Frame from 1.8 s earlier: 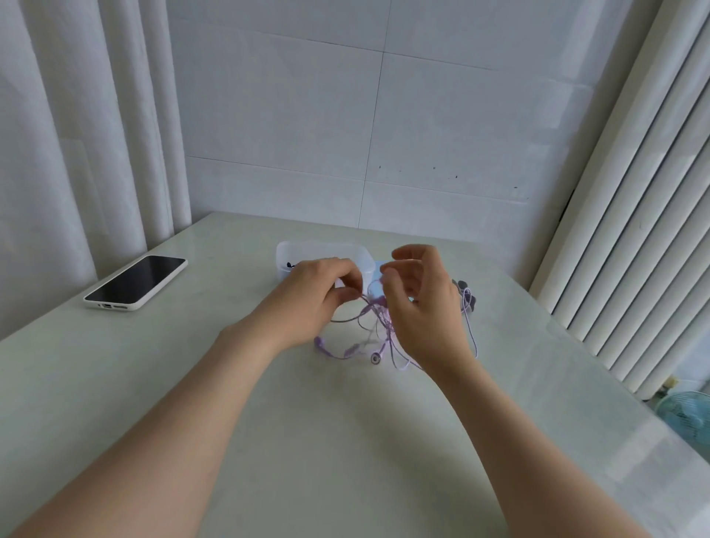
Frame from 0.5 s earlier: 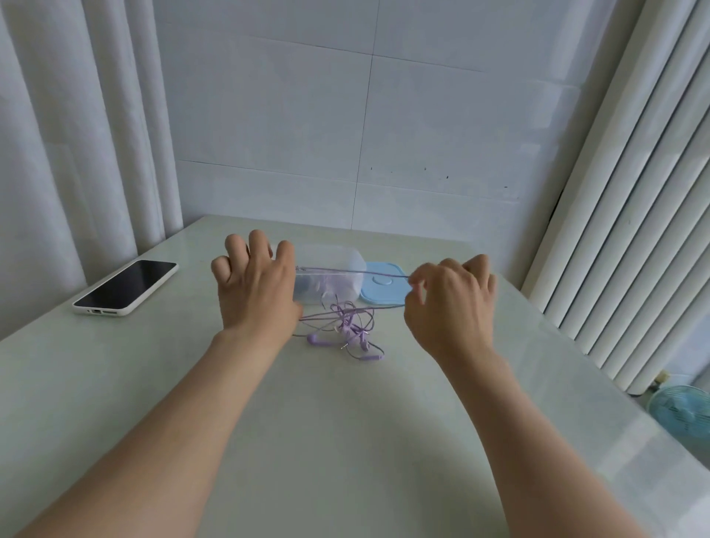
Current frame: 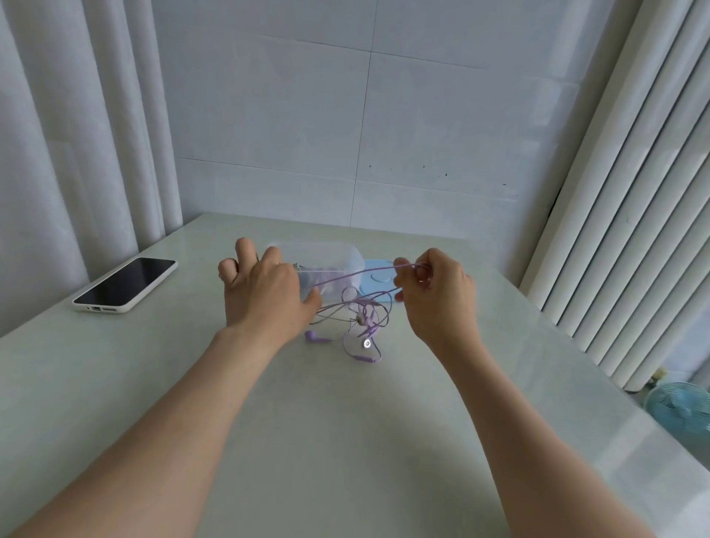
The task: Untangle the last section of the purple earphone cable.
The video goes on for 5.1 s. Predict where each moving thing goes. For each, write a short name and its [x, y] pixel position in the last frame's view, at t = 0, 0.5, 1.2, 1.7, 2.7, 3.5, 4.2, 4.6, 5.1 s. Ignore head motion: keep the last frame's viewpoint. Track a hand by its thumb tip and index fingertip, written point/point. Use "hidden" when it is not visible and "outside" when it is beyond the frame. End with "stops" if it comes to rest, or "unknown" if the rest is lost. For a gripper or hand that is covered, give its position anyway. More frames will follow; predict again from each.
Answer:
purple earphones with cable: [364, 311] [356, 320] [351, 324] [360, 333] [365, 315] [349, 308] [361, 306] [360, 317] [371, 307]
purple earphones with cable: [344, 313] [339, 325] [336, 326] [347, 337] [335, 314] [330, 311] [337, 306] [333, 317] [348, 322]
left hand: [314, 284]/[283, 303] [286, 283]/[277, 292] [319, 302]/[328, 263] [346, 297]/[363, 244] [287, 228]/[306, 252] [287, 263]/[325, 267] [298, 255]/[280, 274] [282, 268]/[308, 252] [292, 256]/[307, 253]
right hand: [402, 260]/[420, 282] [421, 276]/[439, 269] [323, 368]/[329, 298] [364, 286]/[356, 293] [445, 268]/[438, 259] [386, 272]/[388, 291] [434, 252]/[425, 258] [375, 300]/[377, 317] [385, 279]/[385, 277]

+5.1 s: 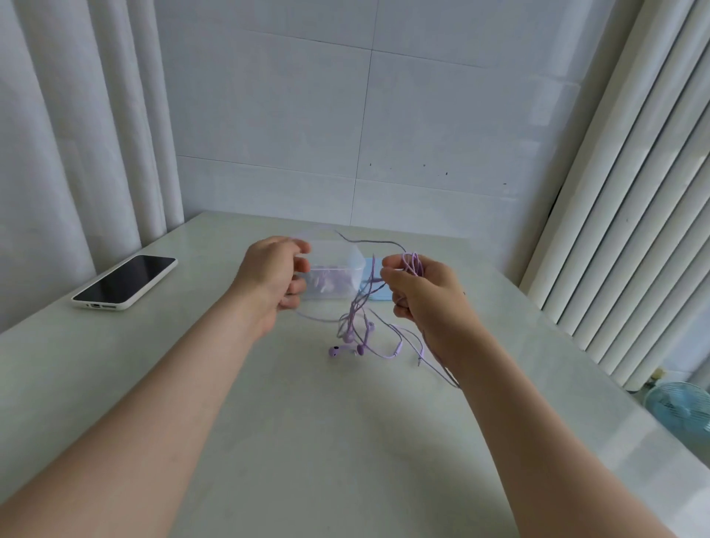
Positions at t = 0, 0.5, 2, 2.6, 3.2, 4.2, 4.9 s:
purple earphones with cable: [372, 305] [365, 286] [379, 280] [393, 283] [403, 318] [401, 308] [406, 315]
purple earphones with cable: [348, 319] [326, 313] [321, 344] [286, 358] [291, 355] [316, 336] [318, 346]
left hand: [292, 254]/[307, 251] [301, 269]/[282, 245] [361, 288]/[352, 285] [324, 280]/[336, 279] [323, 298]/[342, 289] [316, 277]/[294, 285] [349, 283]/[362, 299]
right hand: [386, 277]/[386, 274] [393, 261]/[396, 247] [401, 261]/[396, 266] [376, 279]/[379, 303] [393, 299]/[356, 296] [468, 267]/[452, 258] [451, 253]/[436, 251]

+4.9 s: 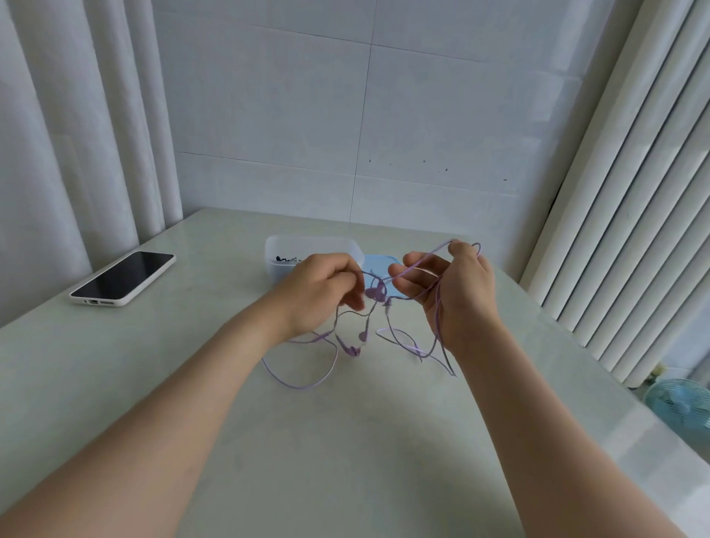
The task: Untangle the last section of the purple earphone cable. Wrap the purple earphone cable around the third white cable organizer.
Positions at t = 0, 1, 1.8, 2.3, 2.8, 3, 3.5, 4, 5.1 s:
purple earphones with cable: [405, 311] [398, 325] [397, 326] [399, 332] [401, 333] [407, 332] [394, 374] [403, 354] [427, 341]
purple earphones with cable: [316, 342] [301, 342] [294, 346] [298, 353] [295, 351] [291, 341] [287, 356] [245, 329] [245, 329]
white cable organizer: hidden hidden hidden hidden hidden hidden [439, 282] [439, 282] [458, 278]
left hand: [347, 279]/[360, 295] [368, 292]/[337, 281] [356, 294]/[358, 288] [351, 289]/[347, 291] [339, 266]/[339, 269] [323, 259]/[323, 276] [291, 308]/[302, 300] [350, 316]/[376, 323] [452, 279]/[438, 293]
right hand: [450, 248]/[435, 246] [389, 273]/[388, 285] [365, 291]/[369, 284] [375, 292]/[366, 300] [384, 280]/[384, 307] [392, 275]/[382, 294] [339, 296]/[345, 358] [415, 323]/[431, 332] [491, 278]/[485, 280]

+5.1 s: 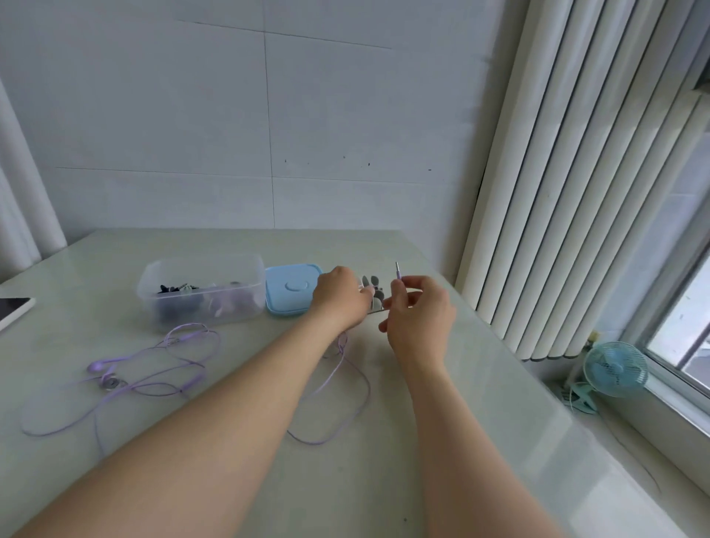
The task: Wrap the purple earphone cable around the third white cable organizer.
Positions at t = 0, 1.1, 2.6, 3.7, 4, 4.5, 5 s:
purple earphones with cable: [342, 361] [303, 373] [274, 387] [279, 389] [270, 395] [284, 383] [291, 373]
white cable organizer: [365, 287] [295, 282] [229, 290] [208, 283] [201, 293] [249, 322] [259, 317]
left hand: [366, 286]/[352, 304] [309, 302]/[284, 288] [250, 276]/[273, 301] [222, 268]/[238, 274] [223, 280]/[220, 288] [273, 314]/[273, 316] [270, 309]/[286, 319]
right hand: [403, 282]/[398, 285] [317, 280]/[307, 287] [266, 296]/[252, 279] [262, 308]/[256, 319] [235, 326]/[236, 347] [285, 279]/[272, 301] [303, 272]/[302, 291]

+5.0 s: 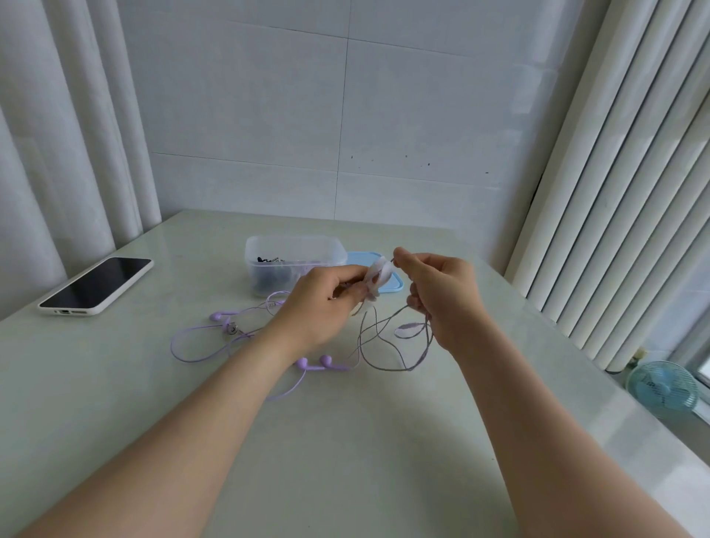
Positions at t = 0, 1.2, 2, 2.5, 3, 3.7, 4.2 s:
purple earphones with cable: [383, 336] [381, 331] [383, 328] [385, 344] [383, 349] [397, 345] [370, 350]
white cable organizer: [375, 281] [370, 298] [356, 279] [361, 261] [344, 268] [367, 281] [338, 255]
left hand: [371, 279]/[381, 289] [371, 300]/[379, 293] [353, 282]/[359, 276] [355, 265]/[362, 254] [344, 261]/[346, 258] [362, 286]/[375, 277] [331, 255]/[340, 255]
right hand: [396, 251]/[394, 268] [404, 254]/[393, 259] [398, 252]/[392, 267] [390, 265]/[383, 279] [363, 273]/[354, 287] [393, 257]/[389, 270] [358, 287]/[351, 298]

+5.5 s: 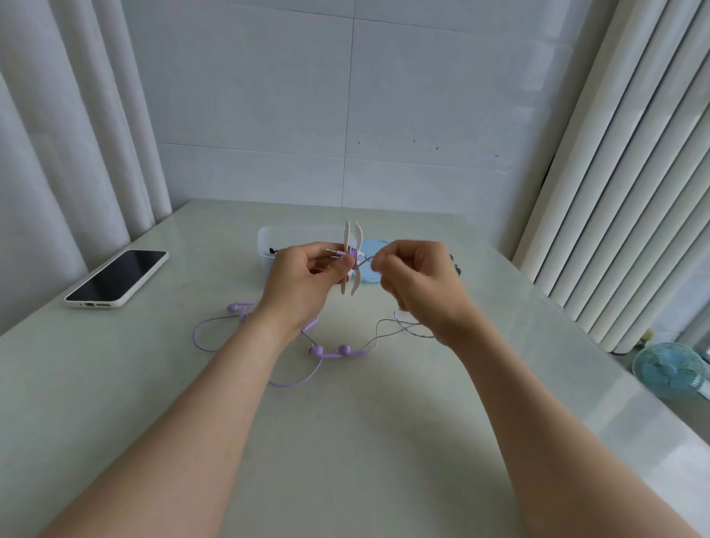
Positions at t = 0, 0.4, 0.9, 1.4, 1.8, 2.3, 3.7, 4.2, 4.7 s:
purple earphones with cable: [383, 325] [393, 314] [369, 320] [380, 306] [372, 278] [367, 289] [362, 248] [359, 265] [389, 276]
white cable organizer: [352, 257] [387, 291] [351, 257] [377, 288] [367, 254] [366, 277] [360, 244] [356, 262] [375, 282]
left hand: [349, 255]/[353, 253] [380, 294]/[394, 285] [348, 254]/[347, 252] [373, 294]/[381, 288] [360, 258]/[368, 249] [364, 278]/[370, 271] [347, 246]/[357, 241] [353, 260]/[354, 256] [357, 285]/[371, 291]
right hand: [382, 265]/[381, 279] [430, 241]/[422, 247] [362, 309]/[361, 314] [402, 250]/[397, 261] [389, 280]/[376, 293] [399, 260]/[391, 274] [397, 281]/[384, 294] [372, 284]/[375, 309] [431, 235]/[446, 259]

